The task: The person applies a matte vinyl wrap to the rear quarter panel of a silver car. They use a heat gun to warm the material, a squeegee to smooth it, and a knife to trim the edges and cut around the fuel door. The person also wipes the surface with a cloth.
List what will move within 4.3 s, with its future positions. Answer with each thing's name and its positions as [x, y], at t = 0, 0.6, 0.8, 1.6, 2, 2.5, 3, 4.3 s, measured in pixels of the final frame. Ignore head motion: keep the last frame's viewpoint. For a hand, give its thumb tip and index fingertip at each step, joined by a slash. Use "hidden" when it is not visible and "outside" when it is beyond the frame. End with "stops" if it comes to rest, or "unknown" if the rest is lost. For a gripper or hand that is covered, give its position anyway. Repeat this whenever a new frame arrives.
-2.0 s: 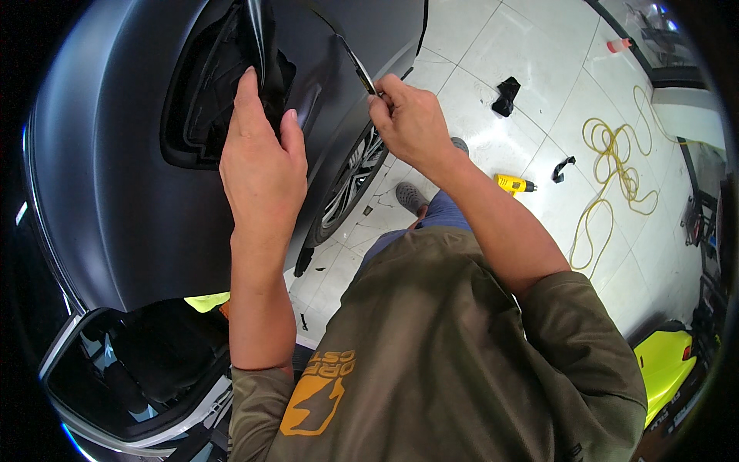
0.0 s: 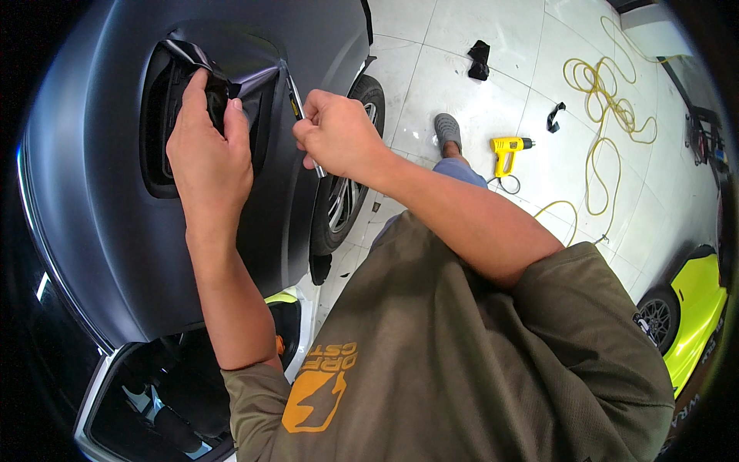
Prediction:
snap-off utility knife: [300, 115] [298, 121] [297, 129] [291, 145] [289, 156] [289, 166] [366, 92] outside
dark vinyl wrap offcut: [222, 76] [215, 74] [218, 66] [216, 62] [209, 66] [200, 57] [228, 102] [306, 241]
left hand: [231, 99]/[206, 74] [225, 89]/[202, 65] [220, 83]/[197, 58] [215, 69]/[183, 51] [203, 69]/[182, 54] [186, 60]/[179, 42] [217, 132]/[219, 106] [251, 236]/[271, 237]
right hand: [303, 126]/[309, 130] [298, 126]/[304, 132] [296, 133]/[300, 136] [289, 148]/[295, 155] [285, 161]/[292, 163] [286, 165]/[293, 169] [362, 100]/[361, 100] outside

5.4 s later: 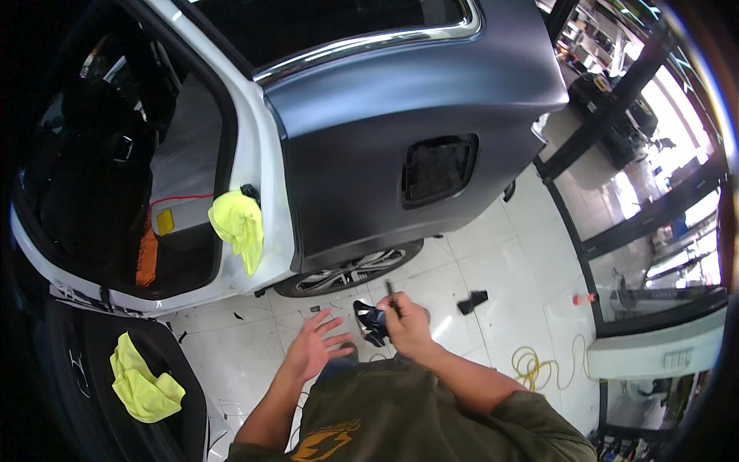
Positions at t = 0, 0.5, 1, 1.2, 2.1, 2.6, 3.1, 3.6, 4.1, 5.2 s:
snap-off utility knife: [394, 300] [438, 325] [449, 353] [478, 361] [484, 388] [469, 423] [514, 424] [549, 357] [562, 282] hidden
dark vinyl wrap offcut: [369, 322] [358, 358] [356, 320] [369, 337] [381, 316] [387, 305] [452, 299] stops
left hand: [310, 317]/[333, 312] [357, 352]/[365, 349] [391, 347]/[399, 329] [415, 361]/[420, 356] [446, 329]/[455, 319] [454, 333]/[458, 321] [458, 365]/[457, 352] [405, 329]/[392, 333] [535, 255]/[530, 252] [531, 377]/[527, 378]
right hand: [383, 306]/[384, 306] [431, 338]/[430, 326] [443, 367]/[451, 348] [470, 372]/[478, 356] [473, 396]/[480, 385] [460, 430]/[469, 424] [509, 425]/[509, 421] [548, 367]/[547, 359] [563, 291]/[561, 291] [575, 275]/[569, 274]

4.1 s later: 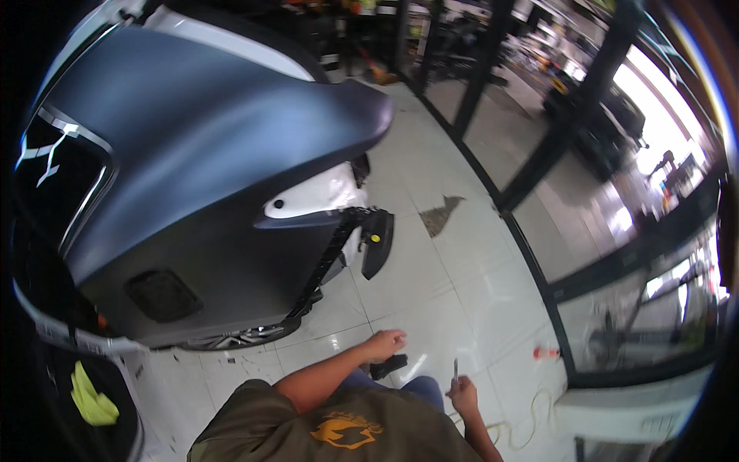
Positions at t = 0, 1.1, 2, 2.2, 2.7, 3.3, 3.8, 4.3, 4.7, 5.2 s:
left hand: [405, 343]/[404, 336] [428, 460]/[426, 459] [383, 434]/[383, 433] [385, 440]/[385, 439] outside outside outside outside [146, 397]/[142, 388] [211, 400]/[210, 386]
right hand: [453, 386]/[453, 383] [482, 361]/[478, 357] [443, 407]/[441, 405] [436, 408]/[435, 406] [440, 408]/[432, 401] [394, 426]/[385, 419] [342, 417]/[340, 409] [319, 426]/[320, 415] [255, 368]/[265, 364] [308, 389]/[313, 390]

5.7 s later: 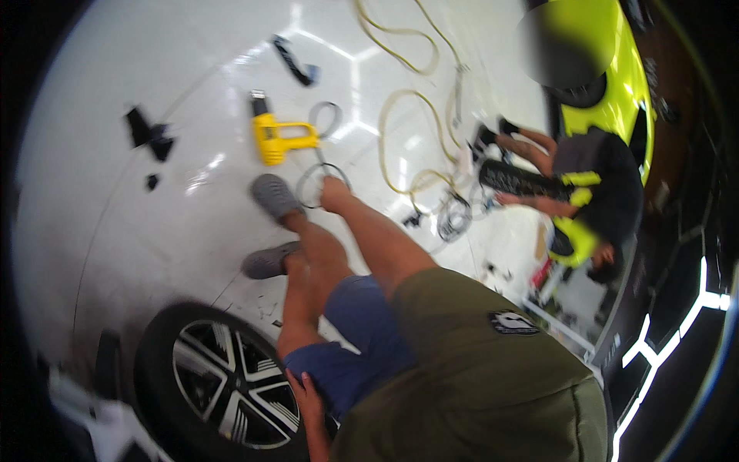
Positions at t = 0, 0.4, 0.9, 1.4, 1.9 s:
yellow heat gun: [274, 135] [268, 137] [229, 196] hidden hidden
left hand: [305, 374]/[288, 369] [288, 369]/[257, 367] [316, 379]/[297, 375] [296, 459]/[281, 453] outside
right hand: [325, 195]/[324, 188] [293, 153]/[291, 143] [263, 189]/[272, 181] unknown

